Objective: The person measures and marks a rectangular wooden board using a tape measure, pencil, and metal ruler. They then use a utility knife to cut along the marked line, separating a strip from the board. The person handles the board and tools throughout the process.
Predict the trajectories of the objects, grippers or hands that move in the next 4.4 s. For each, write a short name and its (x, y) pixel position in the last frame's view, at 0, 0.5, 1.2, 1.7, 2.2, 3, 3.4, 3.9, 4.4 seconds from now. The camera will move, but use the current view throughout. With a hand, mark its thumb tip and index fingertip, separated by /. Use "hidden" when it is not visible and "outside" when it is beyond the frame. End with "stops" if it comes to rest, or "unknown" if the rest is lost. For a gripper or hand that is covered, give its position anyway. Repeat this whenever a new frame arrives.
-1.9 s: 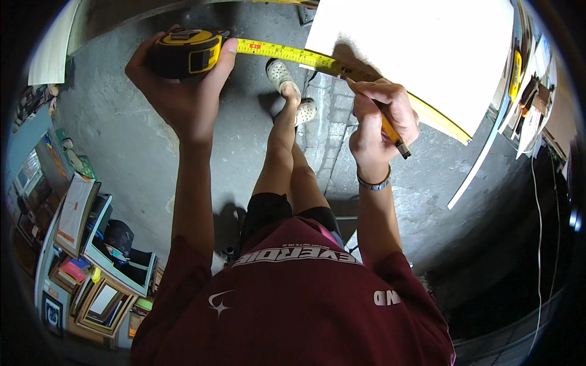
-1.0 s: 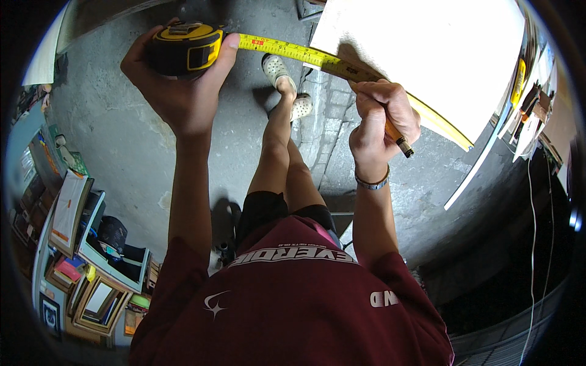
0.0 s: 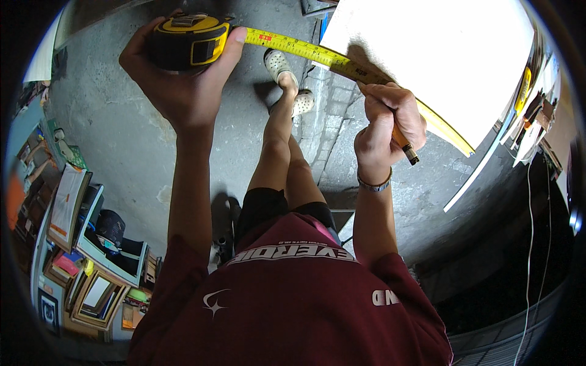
yellow and black tape measure: (189, 41) (188, 41) (189, 41) (189, 41) (188, 41) (167, 43) hidden hidden hidden
yellow pencil: (394, 129) (397, 131) (394, 131) (394, 131) (392, 130) (515, 267) (512, 219) (531, 129) (525, 104)
rectangular plywood board: (430, 55) (430, 55) (430, 55) (430, 55) (430, 55) (430, 55) (430, 55) (440, 14) hidden
right hand: (373, 95)/(368, 93) (378, 100)/(366, 93) (377, 100)/(365, 92) (378, 97)/(366, 90) (376, 95)/(365, 90) (534, 258)/(538, 232) (527, 198)/(524, 182) (537, 116)/(535, 106) (525, 122)/(521, 121)

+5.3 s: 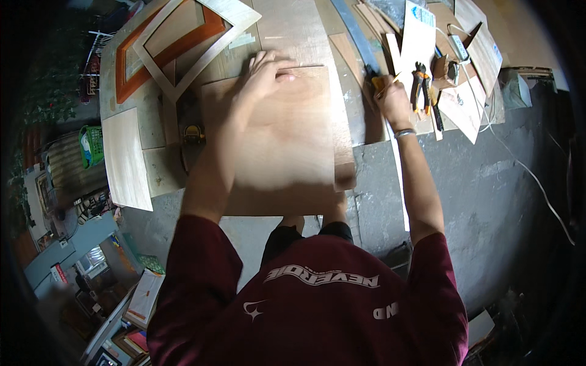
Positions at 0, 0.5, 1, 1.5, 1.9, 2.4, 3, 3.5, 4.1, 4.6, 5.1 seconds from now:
yellow pencil: (394, 81) (428, 151) (364, 225) (344, 229) (342, 226) (337, 223) (332, 233) (334, 239) (328, 228) (330, 223) (331, 224)
long metal ruler: (374, 73) (374, 73) (344, 100) (318, 114) (316, 115) (311, 119) (307, 120) (304, 120) (302, 120) (304, 118) (309, 117)
yellow utility knife: (377, 84) (379, 62) stops
left hand: (291, 75)/(290, 59) (226, 179)/(213, 181) (215, 167)/(197, 163) (313, 126)/(311, 71) (313, 126)/(308, 69) (311, 121)/(308, 68) stops
right hand: (380, 90)/(385, 78) (413, 137)/(427, 138) (349, 217)/(359, 219) (325, 221)/(339, 218) (320, 222)/(337, 216) (316, 219)/(331, 208) (316, 231)/(329, 216) (320, 234)/(327, 221) (318, 223)/(322, 211) (320, 218)/(324, 210) (321, 216)/(325, 208)

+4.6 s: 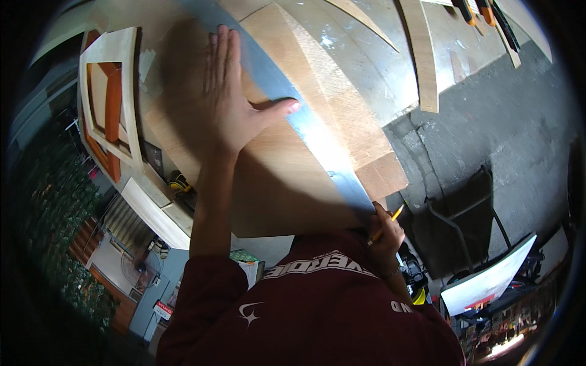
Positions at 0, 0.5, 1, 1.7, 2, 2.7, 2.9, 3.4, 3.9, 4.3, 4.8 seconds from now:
yellow pencil: (386, 224) (387, 225) (388, 225) (386, 221) (387, 220) (416, 248) (408, 149) (272, 17) (281, 29) (279, 27) (370, 161)
long metal ruler: (291, 101) (300, 100) (304, 101) (296, 101) (294, 101) (301, 101) (309, 96) (313, 93) (314, 95) (312, 95) (322, 106)
right hand: (373, 218)/(375, 207) (373, 215)/(377, 203) (375, 215)/(377, 205) (372, 211)/(373, 206) (371, 212)/(372, 207) (414, 221)/(419, 195) (391, 140)/(407, 131) (264, 20)/(265, 8) (270, 31)/(269, 20) (269, 31)/(267, 21) (363, 158)/(359, 150)

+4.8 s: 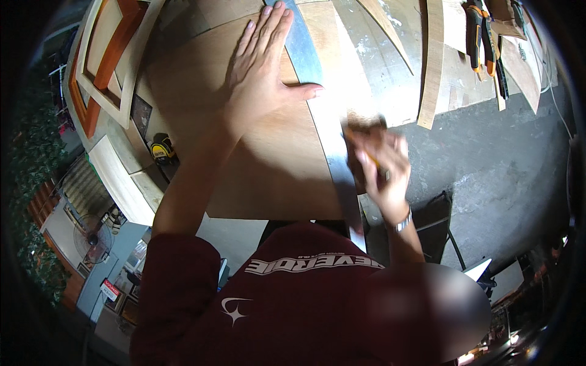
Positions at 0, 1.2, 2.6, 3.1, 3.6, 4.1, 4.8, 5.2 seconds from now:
yellow pencil: (367, 154) hidden hidden (452, 57) stops
rectangular plywood board: (252, 114) (258, 101) (270, 80) (248, 75) (236, 71) (236, 78) stops
long metal ruler: (320, 101) (332, 43) (380, 12) (382, 8) (369, 56) (322, 93) (318, 104) (320, 101)
yellow utility knife: outside outside outside (430, 155) (375, 213) (361, 216) (371, 221) (371, 218)
left hand: (315, 79)/(291, 10) (269, 102)/(241, 67) (239, 178)/(241, 177) (219, 171)/(216, 172) (229, 174)/(192, 170) (324, 129)/(304, 50) (327, 132)/(299, 52) (328, 128)/(302, 47)
right hand: (359, 152)/(356, 143) (388, 186)/(384, 184) outside (421, 150)/(433, 138) (361, 203)/(384, 188) (339, 208)/(361, 195) (352, 210)/(368, 196) (355, 205)/(369, 194)

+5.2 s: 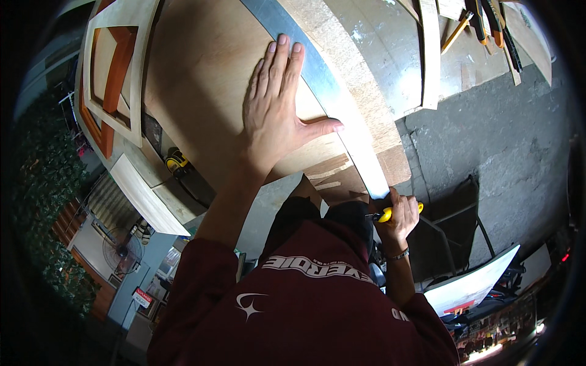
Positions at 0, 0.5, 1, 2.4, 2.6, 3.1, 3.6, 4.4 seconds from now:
long metal ruler: (331, 96) (331, 97) (324, 93) (322, 92) (329, 92) (348, 99) (345, 104) (344, 105)
yellow utility knife: (395, 213) (393, 212) (392, 212) (392, 212) (395, 210) (394, 127) (376, 180) (375, 181)
left hand: (339, 124)/(297, 45) (337, 119)/(297, 44) (338, 113)/(298, 43) (340, 114)/(299, 44) (341, 114)/(301, 43) (350, 115)/(304, 42) (344, 119)/(299, 45) (346, 124)/(298, 45)
right hand: (378, 200)/(390, 188) (374, 200)/(389, 188) (376, 203)/(388, 188) (377, 203)/(388, 187) (389, 206)/(407, 193) (389, 138)/(400, 109) (365, 187)/(380, 155) (365, 185)/(379, 156)

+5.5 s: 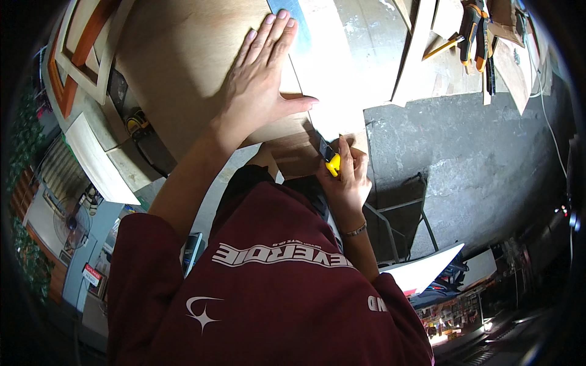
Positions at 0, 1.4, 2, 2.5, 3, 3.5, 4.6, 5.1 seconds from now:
yellow utility knife: (332, 162) (323, 57) (326, 58) (332, 77) (343, 129) (360, 96) (327, 60) (332, 64)
left hand: (313, 100)/(293, 21) (299, 89)/(297, 25) (302, 81)/(297, 22) (320, 90)/(301, 22) (323, 97)/(302, 22) (318, 95)/(302, 22) (299, 81)/(302, 21) (310, 77)/(302, 19)
right hand: (322, 164)/(340, 137) (327, 70)/(330, 49) (323, 65)/(327, 46) (327, 83)/(333, 65) (341, 133)/(345, 112) (352, 107)/(361, 83) (326, 63)/(327, 44) (327, 70)/(330, 53)

